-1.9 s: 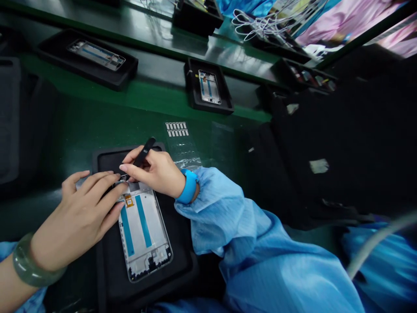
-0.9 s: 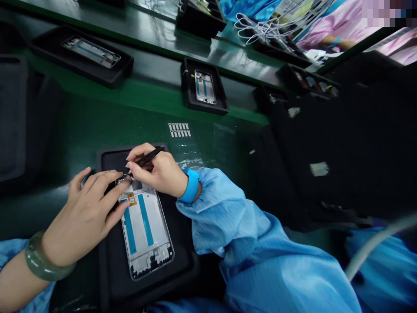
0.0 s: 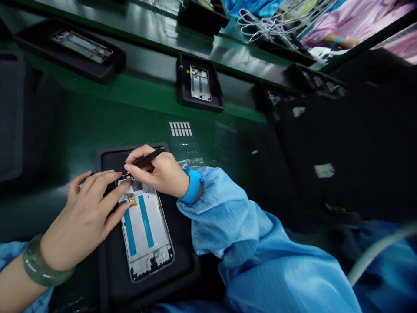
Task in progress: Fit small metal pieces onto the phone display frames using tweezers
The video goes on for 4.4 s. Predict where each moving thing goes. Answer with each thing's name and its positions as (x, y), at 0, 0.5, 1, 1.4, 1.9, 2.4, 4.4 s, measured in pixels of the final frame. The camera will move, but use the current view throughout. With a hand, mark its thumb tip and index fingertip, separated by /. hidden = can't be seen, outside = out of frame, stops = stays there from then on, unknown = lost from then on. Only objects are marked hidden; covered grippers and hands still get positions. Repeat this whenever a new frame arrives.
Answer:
black tweezers: (146, 160) (141, 166) (142, 157) (144, 158) (139, 161) (131, 173) (190, 144)
clear sheet of small metal pieces: (180, 129) (180, 129) (180, 129) (180, 129) (180, 129) (180, 129) (181, 137)
black tray with phone display frame: (200, 83) (200, 83) (200, 83) (200, 83) (200, 83) (200, 83) (142, 227)
left hand: (124, 203)/(130, 185) (124, 203)/(129, 185) (124, 203)/(129, 184) (123, 202)/(128, 184) (129, 211)/(131, 186) (128, 209)/(128, 189) (150, 235)/(152, 221)
right hand: (127, 167)/(127, 163) (124, 170)/(123, 167) (125, 165)/(127, 159) (127, 164)/(126, 158) (123, 169)/(122, 161) (121, 176)/(117, 172) (187, 151)/(183, 133)

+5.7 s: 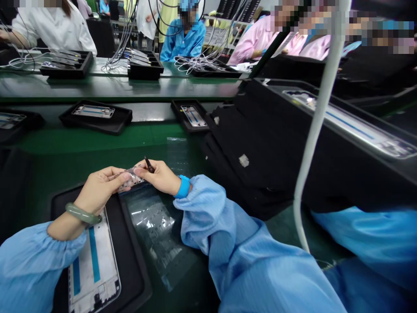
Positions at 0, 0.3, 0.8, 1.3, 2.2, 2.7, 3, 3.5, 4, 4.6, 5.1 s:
black tweezers: (149, 166) (150, 166) (151, 165) (164, 145) (152, 150) (151, 150) (151, 150) (153, 145) (162, 146) (152, 168) (152, 149)
clear sheet of small metal pieces: (132, 177) (133, 179) (132, 180) (133, 160) (136, 164) (134, 164) (133, 164) (128, 164) (125, 165) stops
left hand: (133, 174)/(129, 175) (132, 174)/(128, 176) (130, 176)/(134, 175) (137, 178)/(140, 164) (138, 180)/(142, 173) unknown
right hand: (133, 171)/(135, 174) (134, 167)/(137, 177) (138, 175)/(137, 177) (153, 141)/(153, 147) (143, 147)/(145, 151) (141, 147)/(144, 151) (142, 148)/(144, 151) (140, 139)/(140, 143) (141, 146)/(146, 147) (125, 165)/(131, 164) (143, 141)/(143, 145)

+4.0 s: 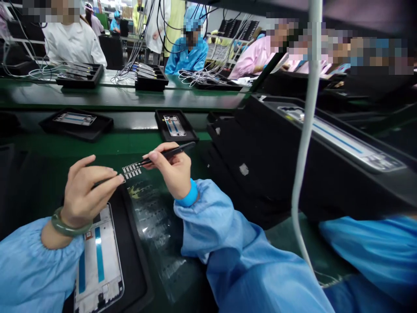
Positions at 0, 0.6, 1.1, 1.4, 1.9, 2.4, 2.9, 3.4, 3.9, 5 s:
black tweezers: (168, 153) (159, 172) (158, 155) (161, 168) (153, 169) (136, 165) (115, 188) (110, 193) (116, 187) (110, 179)
small metal bracket: hidden hidden hidden hidden (127, 177) (108, 185) (92, 208) (89, 209) (93, 203) (84, 200)
left hand: (114, 183)/(124, 181) (114, 189)/(124, 195) (117, 184)/(117, 181) (123, 176)/(120, 172) (126, 180)/(126, 175) (83, 228)/(84, 206) (94, 237)/(93, 221) (95, 234)/(91, 223) (91, 210)/(95, 203) (79, 223)/(79, 205)
right hand: (150, 152)/(154, 154) (136, 168)/(140, 168) (151, 147)/(150, 151) (137, 170)/(144, 163) (132, 172)/(134, 169) (119, 166)/(124, 170) (96, 190)/(108, 194) (92, 194)/(103, 198) (96, 186)/(106, 192) (89, 181)/(99, 184)

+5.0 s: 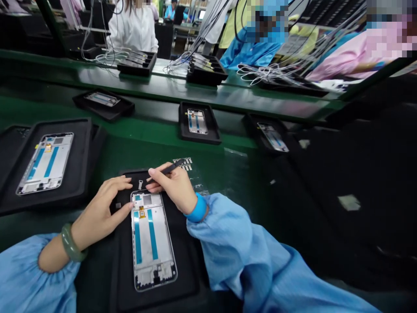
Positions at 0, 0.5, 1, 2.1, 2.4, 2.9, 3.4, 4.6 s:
black tweezers: (166, 170) (159, 177) (159, 177) (160, 170) (158, 175) (155, 179) (149, 185) (147, 178)
small metal bracket: (140, 184) (141, 194) (140, 193) hidden hidden hidden hidden hidden
left hand: (130, 203)/(132, 187) (133, 212)/(135, 202) (133, 213)/(135, 204) (135, 211)/(142, 198) (134, 211)/(142, 197) (134, 211)/(142, 197) (142, 221)/(142, 198) (141, 220)/(141, 196)
right hand: (148, 168)/(153, 172) (145, 177)/(151, 180) (144, 178)/(149, 181) (144, 173)/(147, 170) (145, 179)/(145, 173) (143, 180)/(142, 176) (140, 185)/(136, 183) (137, 181)/(134, 176)

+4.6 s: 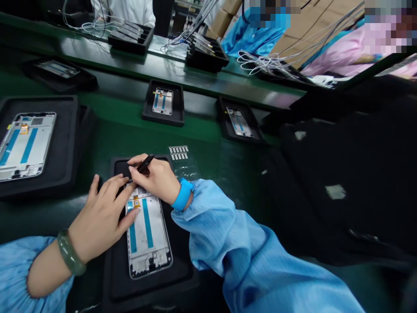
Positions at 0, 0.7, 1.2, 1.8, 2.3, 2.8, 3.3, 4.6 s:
black tweezers: (143, 166) (146, 165) hidden hidden (204, 105) (204, 145) (200, 149) (162, 151)
black tray with phone display frame: (147, 228) (147, 228) (147, 225) (139, 166) (150, 90) stops
black tray with phone display frame: (163, 102) (163, 102) (163, 102) (140, 72) (135, 164) (152, 208) (154, 215) (154, 215)
left hand: (136, 208)/(136, 185) (137, 205)/(138, 183) (151, 125)/(143, 109) (126, 76)/(118, 77) (93, 185)/(79, 163) (132, 211)/(135, 192) (183, 187)/(183, 170) (136, 198)/(134, 178)
right hand: (132, 169)/(128, 164) (136, 164)/(133, 163) (155, 161)/(143, 157) (172, 128)/(164, 123) (198, 106)/(189, 117) (191, 146)/(195, 148) (188, 148)/(192, 149) (145, 154)/(149, 154)

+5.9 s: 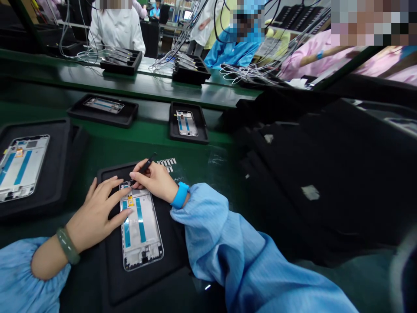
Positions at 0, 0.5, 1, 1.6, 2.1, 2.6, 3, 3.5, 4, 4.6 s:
black tweezers: (143, 168) (153, 156) (144, 165) (141, 169) (140, 168) (136, 170) (136, 166) (135, 166) (139, 165) (143, 161)
left hand: (128, 210)/(132, 189) (129, 208)/(132, 189) (129, 208)/(132, 187) (129, 208)/(131, 187) (129, 208)/(132, 186) (129, 207)/(132, 186) (132, 207)/(132, 185) (132, 203)/(133, 184) (138, 196)/(135, 179) (140, 195)/(136, 179)
right hand: (130, 174)/(133, 173) (135, 162)/(139, 160) (133, 171)/(132, 165) (132, 173)/(129, 169) (130, 173)/(129, 169) (128, 176)/(126, 171) (129, 172)/(126, 166) (131, 172)/(128, 168) (133, 167)/(130, 166) (135, 165)/(133, 163)

